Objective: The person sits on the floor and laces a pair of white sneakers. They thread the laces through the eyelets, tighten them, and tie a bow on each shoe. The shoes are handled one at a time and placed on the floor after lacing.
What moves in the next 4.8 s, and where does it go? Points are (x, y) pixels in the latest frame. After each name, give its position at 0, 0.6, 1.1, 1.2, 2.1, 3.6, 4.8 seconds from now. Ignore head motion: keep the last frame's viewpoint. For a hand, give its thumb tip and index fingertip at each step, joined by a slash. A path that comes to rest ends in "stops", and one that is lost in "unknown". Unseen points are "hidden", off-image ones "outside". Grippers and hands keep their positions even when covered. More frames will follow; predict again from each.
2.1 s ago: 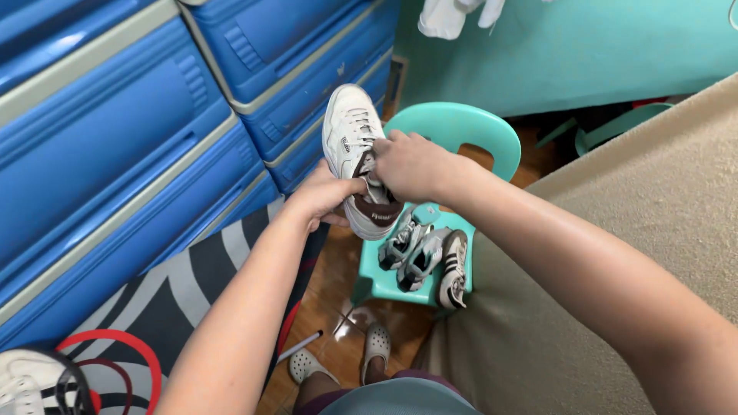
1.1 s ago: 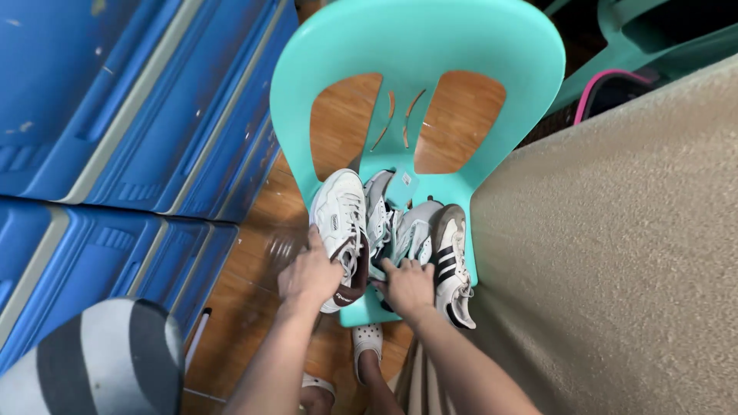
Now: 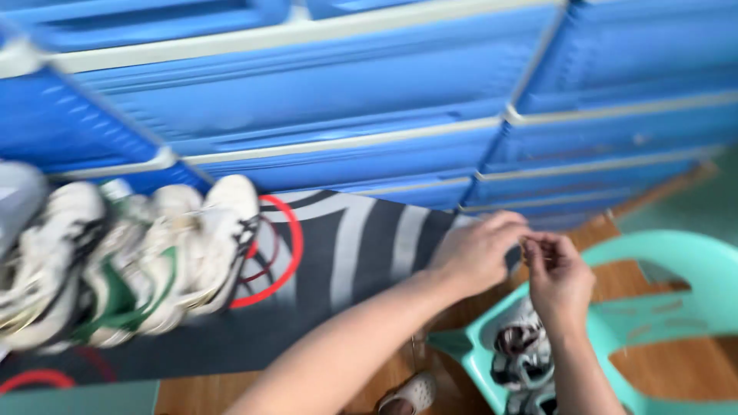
white sneaker with crossed black stripes: (221, 244) (358, 229) (332, 248) (319, 266) (304, 320) (304, 320) (315, 305)
white shoelace: hidden hidden hidden hidden (287, 240) (336, 253) (355, 257)
left hand: (496, 257)/(519, 235) (341, 249)/(343, 235) (367, 283)/(369, 282) (339, 299)/(344, 295) (286, 244)/(291, 246) (206, 286)/(216, 295) (298, 289)/(276, 281)
right hand: (530, 248)/(530, 245) (366, 248)/(384, 236) (364, 274)/(342, 238) (357, 291)/(326, 263) (300, 253)/(287, 234) (422, 222)/(430, 236) (286, 265)/(287, 263)

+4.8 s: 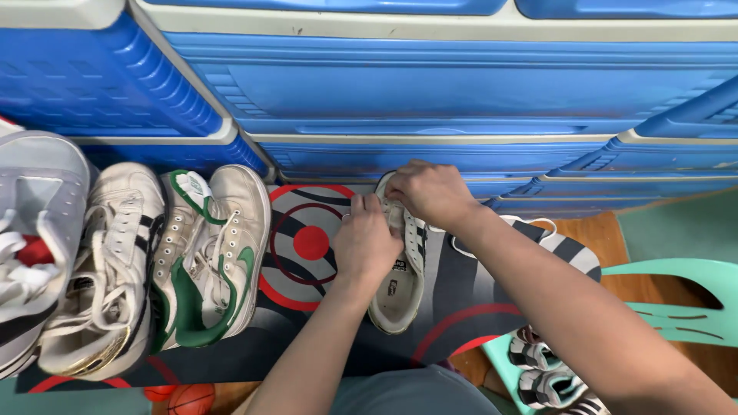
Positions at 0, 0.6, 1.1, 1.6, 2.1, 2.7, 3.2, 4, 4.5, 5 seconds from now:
white sneaker with crossed black stripes: (399, 256) (396, 258) (403, 252) (411, 248) (416, 239) (430, 233) (416, 240) (413, 240) (425, 236) (423, 236)
white shoelace: (479, 234) (470, 242) (476, 239) (515, 247) (510, 256) (504, 245) (476, 236) (470, 244) stops
left hand: (392, 231)/(373, 209) (390, 218)/(380, 208) (388, 215)/(385, 211) (398, 213)/(391, 206) (404, 197)/(393, 181) (431, 227)/(426, 222) (406, 205)/(414, 214) (417, 208)/(425, 200) (419, 203)/(422, 205) (427, 209)/(421, 205)
right hand: (393, 198)/(394, 195) (395, 197)/(395, 197) (400, 200)/(398, 197) (394, 215)/(402, 211) (425, 371)/(428, 369) (575, 318)/(555, 282) (476, 229)/(475, 222) (433, 199)/(446, 189) (441, 198)/(445, 198) (436, 199)/(443, 192)

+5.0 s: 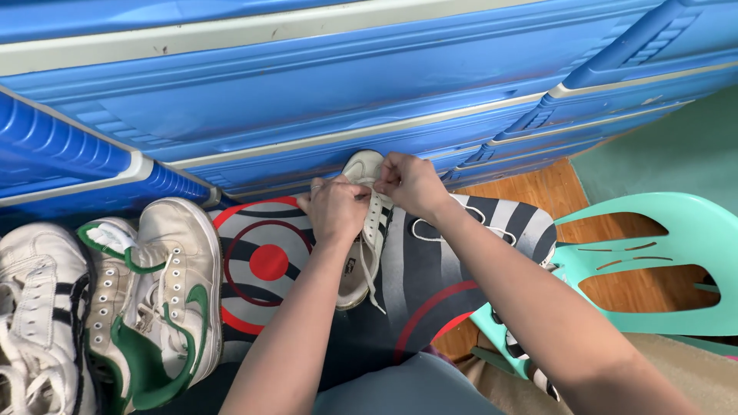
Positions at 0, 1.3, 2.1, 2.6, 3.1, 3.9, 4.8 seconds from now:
white sneaker with crossed black stripes: (363, 231) (407, 253) (407, 253) (407, 253) (407, 253) (407, 197) (384, 231)
white shoelace: (421, 227) (432, 223) (434, 237) (451, 226) (442, 222) (482, 215) (365, 191)
left hand: (373, 199)/(367, 196) (367, 264)/(358, 267) (394, 194)/(398, 184) (430, 132)/(434, 126) (434, 143)/(427, 151) (424, 211)/(405, 164) (282, 161)/(314, 182)
right hand: (380, 188)/(385, 180) (384, 272)/(374, 242) (432, 216)/(426, 191) (440, 147)/(429, 117) (438, 143)/(426, 124) (545, 68)/(526, 80) (431, 169)/(432, 172)

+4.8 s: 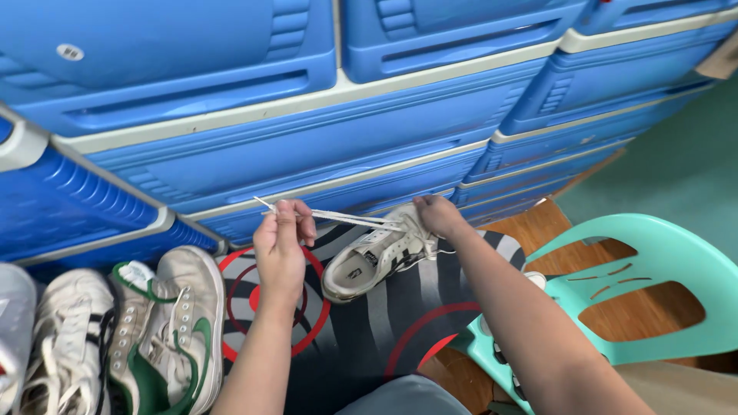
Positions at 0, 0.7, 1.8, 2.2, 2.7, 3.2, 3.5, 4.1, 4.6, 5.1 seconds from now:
white sneaker with crossed black stripes: (378, 254) (407, 226) (420, 227) (413, 227) (413, 226) (439, 232) (422, 262) stops
white shoelace: (352, 219) (237, 238) (416, 217) (380, 225) (376, 217) (343, 234) (382, 277) (387, 268) (404, 261) (406, 255)
left hand: (283, 203)/(309, 216) (71, 248)/(91, 252) (395, 221)/(389, 228) (365, 223)/(352, 236) (368, 199)/(362, 187) (431, 222)/(434, 204) (416, 237)/(405, 225) (407, 227)/(407, 223) (415, 243)/(406, 241) (403, 244)/(404, 241)
right hand: (414, 197)/(417, 200) (463, 199)/(461, 208) (466, 207)/(459, 205) (466, 206)/(460, 206) (459, 213)/(462, 213) (453, 215)/(457, 218) (454, 217)/(451, 214) (428, 234)/(434, 234) (433, 234)/(431, 228) (419, 253)/(435, 238)

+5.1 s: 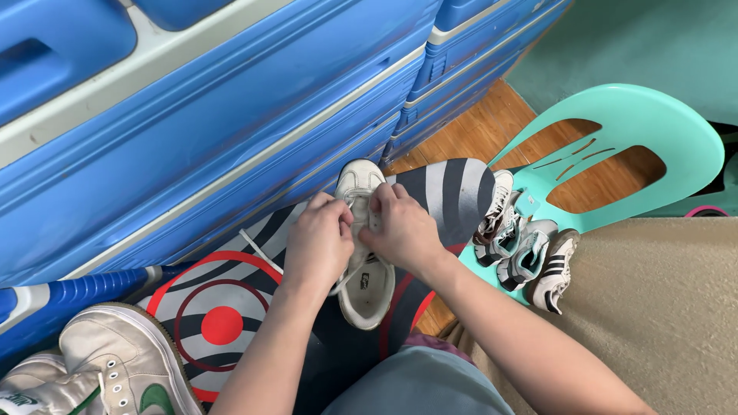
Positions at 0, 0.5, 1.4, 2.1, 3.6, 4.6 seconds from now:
white sneaker with crossed black stripes: (364, 244) (365, 237) (360, 238) (361, 242) (355, 235) (346, 244)
white shoelace: (352, 236) (356, 196) (355, 224) (338, 245) (347, 198) (394, 209)
left hand: (343, 225)/(344, 221) (346, 224)/(346, 222) (349, 215)/(344, 214) (351, 186)/(348, 190) (341, 230)/(337, 227) (394, 196)/(395, 200)
right hand: (366, 229)/(381, 207) (369, 228)/(384, 219) (366, 192)/(368, 186) (371, 189)/(369, 183) (372, 233)/(378, 230) (422, 137)/(400, 150)

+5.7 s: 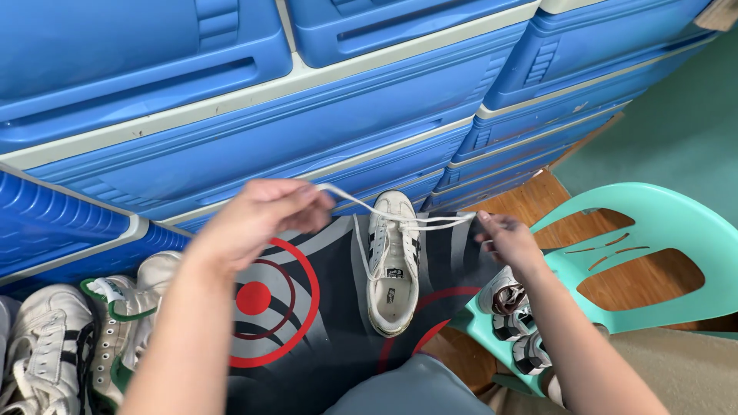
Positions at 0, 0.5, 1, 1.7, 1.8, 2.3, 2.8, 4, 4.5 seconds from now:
white sneaker with crossed black stripes: (392, 264) (392, 264) (398, 249) (385, 244) (385, 244) (389, 249) (400, 257) stops
white shoelace: (392, 219) (410, 218) (433, 204) (386, 220) (387, 219) (391, 223) (387, 250) (385, 260) (380, 290)
left hand: (310, 192)/(325, 205) (426, 170)/(434, 170) (399, 242)/(382, 220) (379, 237)/(379, 228) (378, 237)/(379, 229) (384, 234)/(379, 222) (388, 238)/(383, 228) (388, 243)/(380, 224) (385, 240)/(383, 220)
right hand: (483, 216)/(482, 224) (423, 185)/(416, 178) (508, 140)/(510, 137) (386, 217)/(389, 214) (386, 219)/(387, 215) (404, 213)/(400, 206) (392, 234)/(398, 230) (393, 241)/(398, 236) (411, 342)/(403, 341)

